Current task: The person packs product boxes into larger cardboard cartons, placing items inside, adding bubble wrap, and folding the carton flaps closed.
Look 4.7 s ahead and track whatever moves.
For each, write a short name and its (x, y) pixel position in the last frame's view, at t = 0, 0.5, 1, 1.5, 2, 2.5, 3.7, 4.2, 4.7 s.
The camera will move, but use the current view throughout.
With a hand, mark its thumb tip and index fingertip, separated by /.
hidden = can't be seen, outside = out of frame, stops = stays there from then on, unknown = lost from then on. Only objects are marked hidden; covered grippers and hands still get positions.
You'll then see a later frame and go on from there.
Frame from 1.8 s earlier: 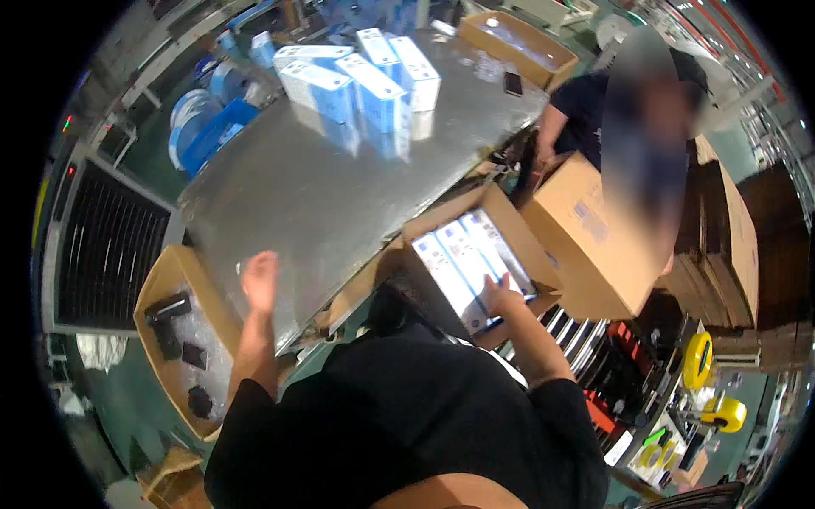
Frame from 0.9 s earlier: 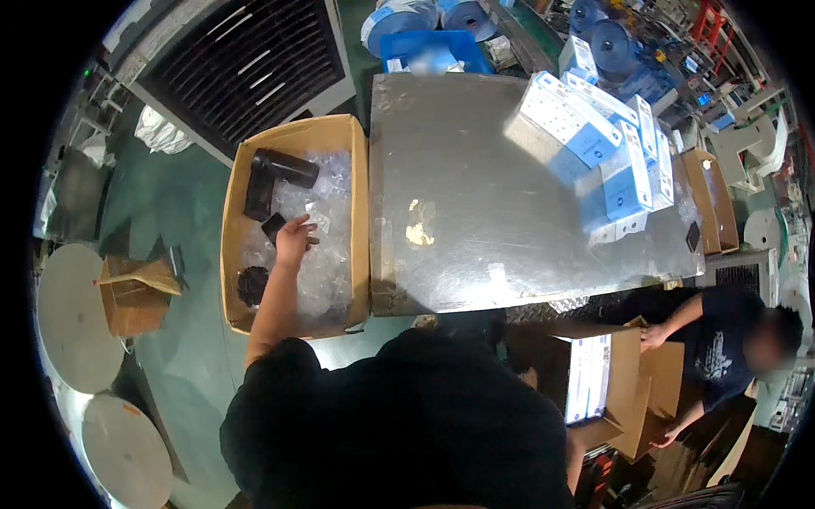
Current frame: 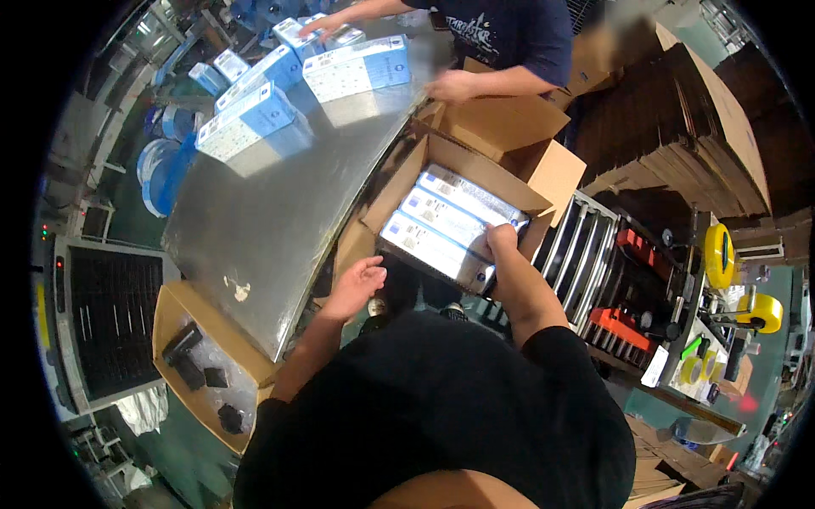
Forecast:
brown cardboard carton: (452, 223) (458, 227) (452, 227) (545, 241) (626, 258) (643, 272) hidden hidden hidden
brown cardboard carton: hidden hidden hidden hidden hidden (656, 508) (547, 312) (489, 268) (519, 273)
left hand: (382, 273)/(380, 260) (388, 263)/(415, 211) (406, 227)/(401, 189) (495, 290)/(490, 238) (590, 271)/(596, 232) (589, 288)/(608, 271) (464, 169)/(477, 151) (422, 182)/(389, 156) (430, 311)/(474, 244)
right hand: (484, 226)/(490, 236) (507, 249)/(519, 250) (475, 264)/(505, 245) (531, 260)/(549, 241) (620, 267)/(636, 261) (621, 388)/(632, 388) (626, 369)/(661, 360) (540, 287)/(536, 275) (522, 296)/(529, 260)

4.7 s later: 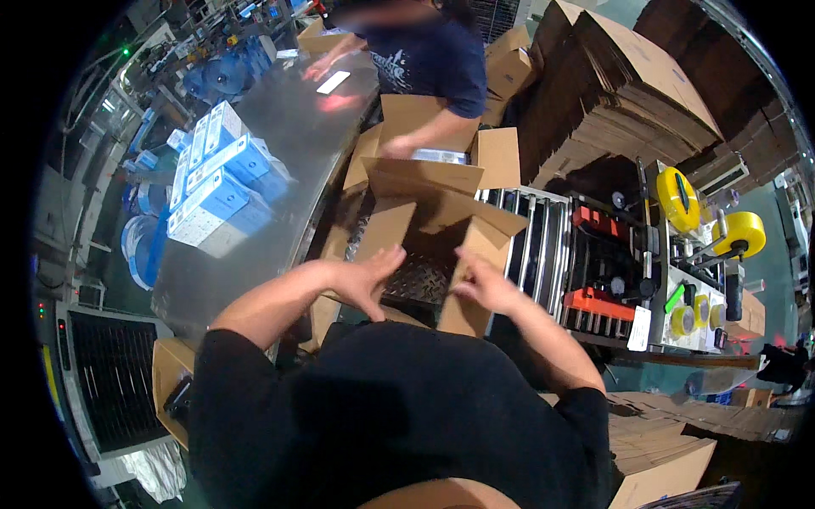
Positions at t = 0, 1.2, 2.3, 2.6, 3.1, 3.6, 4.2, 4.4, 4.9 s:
brown cardboard carton: (436, 261) (442, 242) (389, 250) (372, 247) (382, 238) stops
blue and white product pack: (208, 210) (208, 210) (208, 210) (203, 234) (271, 212) (248, 223) (213, 132) (227, 108) (373, 200)
blue and white product pack: hidden (178, 196) (188, 198) (200, 198) (248, 193) (227, 232) (219, 167) (238, 150) (383, 241)
blue and white product pack: hidden hidden (174, 155) (174, 155) (193, 162) (202, 238) (191, 204) (212, 193) (344, 242)
left hand: (373, 318)/(400, 249) (349, 230)/(358, 239) (195, 230)/(177, 213) (213, 232)/(204, 207) (231, 157)/(227, 147) (224, 256)/(221, 243) (226, 256)/(233, 240) (252, 244)/(266, 233) (291, 260)/(287, 249)
right hand: (459, 288)/(458, 253) (523, 264)/(526, 260) (322, 278)/(323, 261) (289, 261)/(293, 251) (289, 206)/(303, 185) (271, 237)/(292, 229) (281, 208)/(282, 184) (324, 183)/(334, 155) (403, 222)/(422, 201)

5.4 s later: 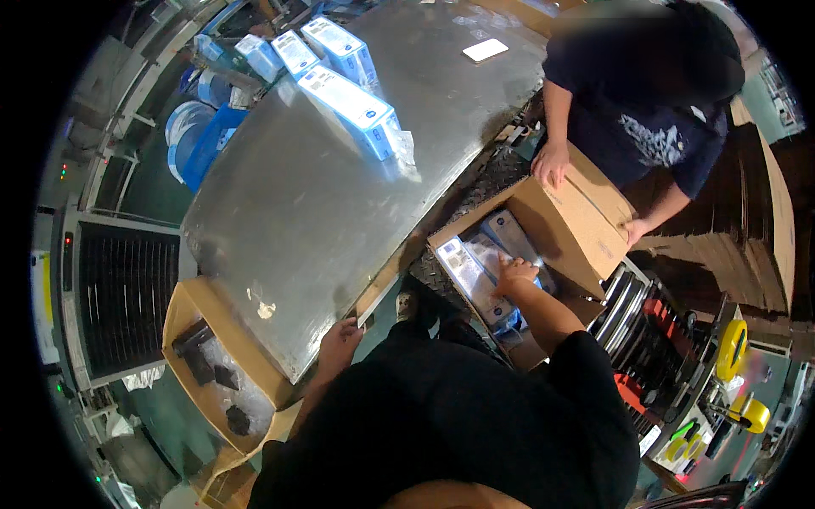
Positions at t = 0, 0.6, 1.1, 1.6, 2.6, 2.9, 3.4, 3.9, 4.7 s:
blue and white product pack: (350, 112) (350, 112) (350, 112) (347, 119) (362, 119) (363, 188) (385, 198) (582, 283) (520, 271)
blue and white product pack: (295, 56) (295, 56) (295, 56) (273, 101) (338, 137) (323, 194) (341, 208) (532, 306) (499, 289)
blue and white product pack: hidden (295, 57) (295, 57) (295, 57) (289, 86) (282, 192) (290, 216) (483, 329) (474, 310)
left hand: (361, 332)/(353, 320) (365, 330)/(358, 319) (339, 338)/(336, 328) (295, 137)/(284, 123) (337, 107)/(335, 97) (310, 219)/(309, 195) (295, 235)/(307, 205) (436, 299)/(446, 298) (261, 348)/(262, 350)
right hand: (494, 300)/(502, 255) (476, 306)/(480, 277) (467, 219)/(475, 206) (363, 180)/(360, 152) (359, 180)/(370, 153) (370, 240)/(388, 205) (395, 232)/(397, 209) (584, 315)/(595, 254) (498, 330)/(513, 323)

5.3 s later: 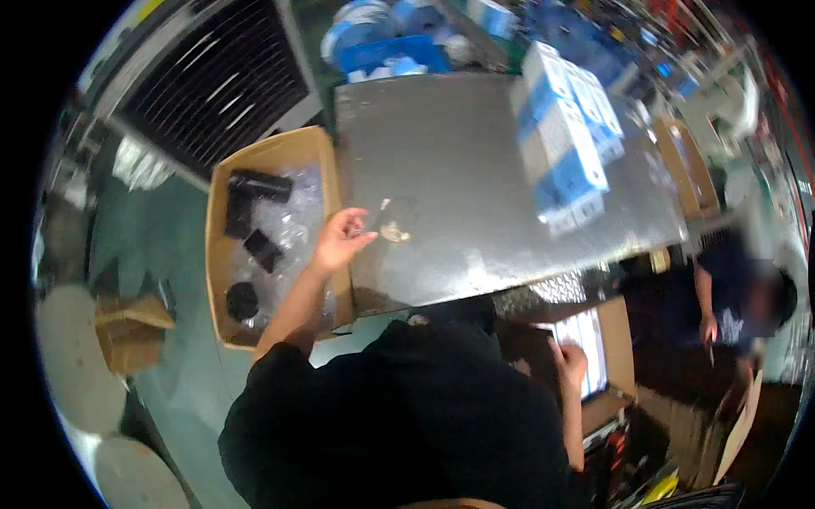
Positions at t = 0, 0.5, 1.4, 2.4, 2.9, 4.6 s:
brown cardboard carton: (573, 359) (573, 346) (548, 354) (580, 412) (593, 451) hidden
blue and white product pack: (567, 150) (567, 150) (567, 150) (567, 150) (567, 150) (581, 253)
small clear plastic piece: (371, 223) (558, 343) hidden hidden hidden hidden
left hand: (371, 240)/(364, 219) (529, 338)/(552, 303) (531, 344)/(552, 337) (572, 421)/(604, 399) (586, 457)/(614, 439) (548, 267)/(562, 221)
right hand: (544, 343)/(551, 349) (560, 344)/(559, 347) (564, 390)/(569, 387) unknown

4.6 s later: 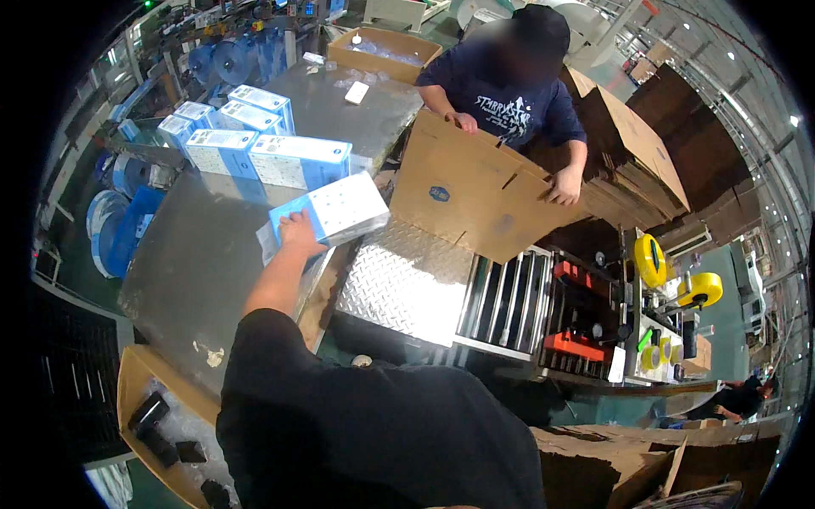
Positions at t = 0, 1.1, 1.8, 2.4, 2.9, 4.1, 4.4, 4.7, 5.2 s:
brown cardboard carton: hidden (443, 265) (439, 260) (460, 294) (438, 287) (400, 283) (390, 286) (396, 262) (396, 262)
blue and white product pack: (329, 214) (234, 247) (234, 247) (234, 247) (234, 247) (234, 247) (234, 247) (208, 249) (200, 239)
blue and white product pack: (223, 153) (223, 153) (223, 153) (223, 153) (223, 153) (223, 153) (223, 153) (223, 153) (216, 198)
left hand: (327, 249)/(302, 210) (357, 242)/(354, 231) (380, 228)/(338, 207) (428, 348)/(425, 314) (400, 279)/(393, 255) (330, 248)/(321, 252) (280, 254)/(255, 233) (213, 269)/(197, 261) (188, 236)/(190, 240)
right hand: (662, 491)/(665, 491) (512, 279)/(518, 253) (520, 265)/(507, 246) (485, 324)/(479, 298) (501, 298)/(509, 284) (406, 354)/(403, 338) (398, 317)/(396, 292) (311, 230)/(303, 204) (251, 179)/(271, 155)

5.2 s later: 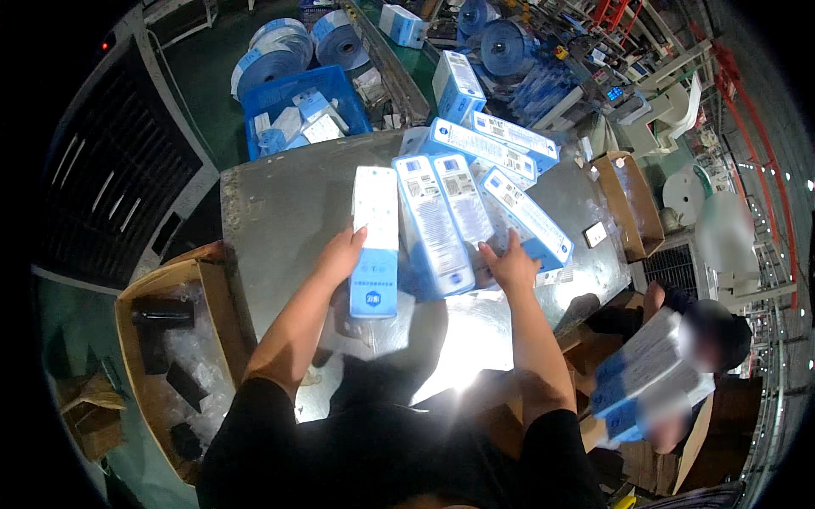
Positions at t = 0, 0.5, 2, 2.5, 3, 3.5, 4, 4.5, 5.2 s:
blue and white product pack: (374, 242) (364, 331) (448, 416) hidden hidden hidden hidden hidden hidden
blue and white product pack: (430, 227) (414, 330) (473, 410) hidden hidden hidden hidden hidden hidden
blue and white product pack: (465, 210) (456, 341) (504, 404) hidden hidden hidden hidden hidden hidden
blue and white product pack: (526, 219) (526, 219) (526, 219) (526, 219) (514, 315) (537, 377) (554, 465) (524, 426) (528, 462)
blue and white product pack: (481, 153) (481, 153) (481, 153) (481, 153) (470, 304) (476, 355) (523, 484) (504, 444) (504, 444)
blue and white product pack: hidden hidden (510, 174) (505, 169) (448, 278) (434, 357) (500, 494) (492, 477) (492, 477)
left hand: (365, 228)/(358, 221) (361, 324)/(360, 306) (414, 395)/(415, 380) (466, 186)/(465, 145) (423, 316)/(412, 271) (424, 362)/(434, 332) (460, 454)/(452, 440) (200, 351)/(194, 349) (358, 397)/(357, 392)
right hand: (477, 246)/(507, 233) (448, 368)/(459, 339) (500, 408)/(506, 404) (535, 349)/(533, 345) (487, 356)/(502, 348) (505, 396)/(499, 365) (556, 473)/(571, 450) (500, 435)/(515, 416) (431, 434)/(435, 423)

